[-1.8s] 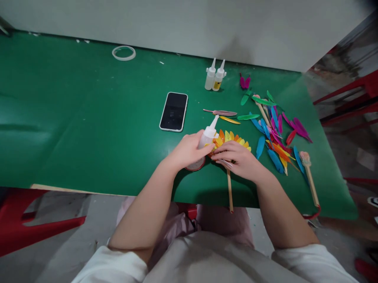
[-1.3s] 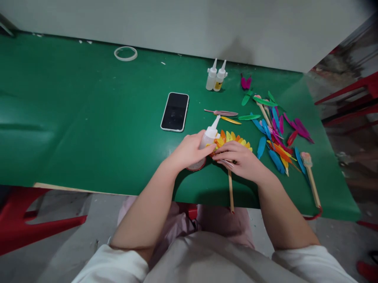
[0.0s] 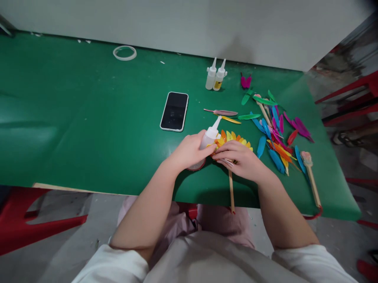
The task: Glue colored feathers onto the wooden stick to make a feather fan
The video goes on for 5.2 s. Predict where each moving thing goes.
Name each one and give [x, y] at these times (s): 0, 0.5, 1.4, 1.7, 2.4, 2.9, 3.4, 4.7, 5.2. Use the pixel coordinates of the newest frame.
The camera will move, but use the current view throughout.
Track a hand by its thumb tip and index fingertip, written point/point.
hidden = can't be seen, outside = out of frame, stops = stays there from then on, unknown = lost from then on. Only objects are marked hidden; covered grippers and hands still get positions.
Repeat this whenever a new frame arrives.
translucent white glue bottle: [210, 137] [210, 138] [168, 115] [162, 116] [152, 107] [152, 107] [156, 107] [156, 106] [151, 106]
pink tweezers: [229, 162] [233, 157] [235, 144] [235, 143] [233, 138] [219, 155] [217, 157] [227, 150] [265, 131]
left hand: [217, 146]/[211, 141] [217, 146]/[211, 142] [182, 121]/[181, 123] [187, 130]/[178, 125] [177, 120]/[162, 109] [177, 119]/[163, 110] [178, 120]/[166, 111] [178, 118]/[166, 111] [174, 115]/[165, 109]
right hand: [219, 160]/[212, 160] [223, 157]/[219, 157] [230, 146]/[232, 156] [230, 146]/[232, 156] [233, 142]/[225, 142] [219, 156]/[210, 153] [219, 157]/[210, 153] [223, 152]/[218, 150] [245, 123]/[243, 129]

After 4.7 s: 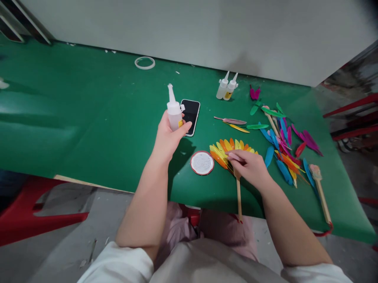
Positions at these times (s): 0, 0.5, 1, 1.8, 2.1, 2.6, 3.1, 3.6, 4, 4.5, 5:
translucent white glue bottle: [174, 112] [171, 112] [190, 118] [160, 127] [168, 122] [173, 119] [181, 110] [184, 111] [186, 108] stops
pink tweezers: [236, 157] [276, 142] [257, 143] [252, 142] [255, 142] [229, 166] [215, 185] [208, 192] [204, 202] [220, 168] [217, 170]
left hand: [193, 124]/[182, 117] [191, 121]/[182, 115] [183, 117]/[182, 114] [125, 102]/[161, 114] [143, 107]/[165, 113] [153, 107]/[171, 115] [177, 111]/[178, 112] [184, 115]/[178, 113] [183, 114]/[180, 112] stops
right hand: [231, 159]/[227, 157] [257, 132]/[254, 138] [237, 142]/[240, 139] [242, 137]/[233, 139] [248, 135]/[239, 144] [219, 171]/[224, 169] [205, 204]/[206, 195] [200, 215]/[203, 206] [195, 213]/[194, 219] [206, 182]/[206, 174] [201, 191]/[204, 185]

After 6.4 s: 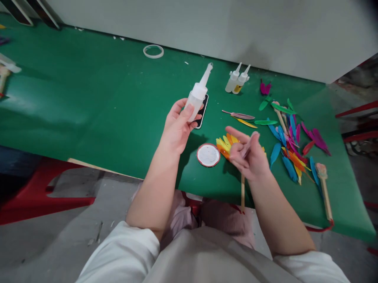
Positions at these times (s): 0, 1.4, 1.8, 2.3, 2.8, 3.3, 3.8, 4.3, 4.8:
translucent white glue bottle: [197, 97] [190, 97] [183, 94] [185, 94] [187, 93] [187, 94] [186, 94] [190, 96] [191, 97]
pink tweezers: [246, 148] [239, 142] [237, 145] [229, 161] [223, 161] [220, 162] [222, 161] [232, 152] [220, 159]
left hand: [195, 104]/[191, 102] [196, 109]/[188, 98] [187, 104]/[180, 96] [188, 104]/[182, 95] [189, 103]/[185, 94] [188, 105]/[186, 95] [186, 103]/[185, 96] [191, 104]/[190, 100] [193, 105]/[190, 100]
right hand: [256, 132]/[228, 132] [230, 142]/[225, 138] [228, 146]/[221, 146] [219, 163]/[213, 161] [215, 163]/[209, 161] [214, 164]/[209, 162] [214, 163]/[211, 164] [223, 153]/[220, 154] [213, 160]/[208, 161]

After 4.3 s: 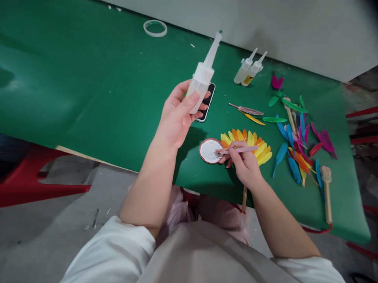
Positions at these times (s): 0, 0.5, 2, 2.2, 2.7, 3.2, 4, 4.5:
pink tweezers: [239, 150] [225, 156] [236, 150] [237, 151] [237, 154] [241, 158] [241, 161] [244, 159]
right hand: [229, 150]/[225, 150] [217, 157]/[211, 157] [229, 149]/[225, 151] [223, 152]/[226, 152] [218, 154]/[225, 154] [222, 151]/[222, 151] [225, 149]/[220, 147] [223, 152]/[218, 149]

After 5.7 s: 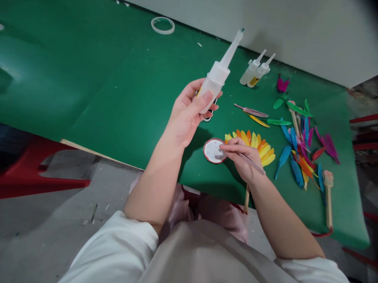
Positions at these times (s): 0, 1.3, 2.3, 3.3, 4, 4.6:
pink tweezers: [247, 160] [262, 156] [254, 160] [259, 151] [236, 160] [234, 160]
right hand: [225, 152]/[222, 147] [297, 140]/[239, 147] [253, 148]/[229, 161] [248, 142]/[244, 147] [224, 161]/[221, 158] [221, 163]/[219, 160]

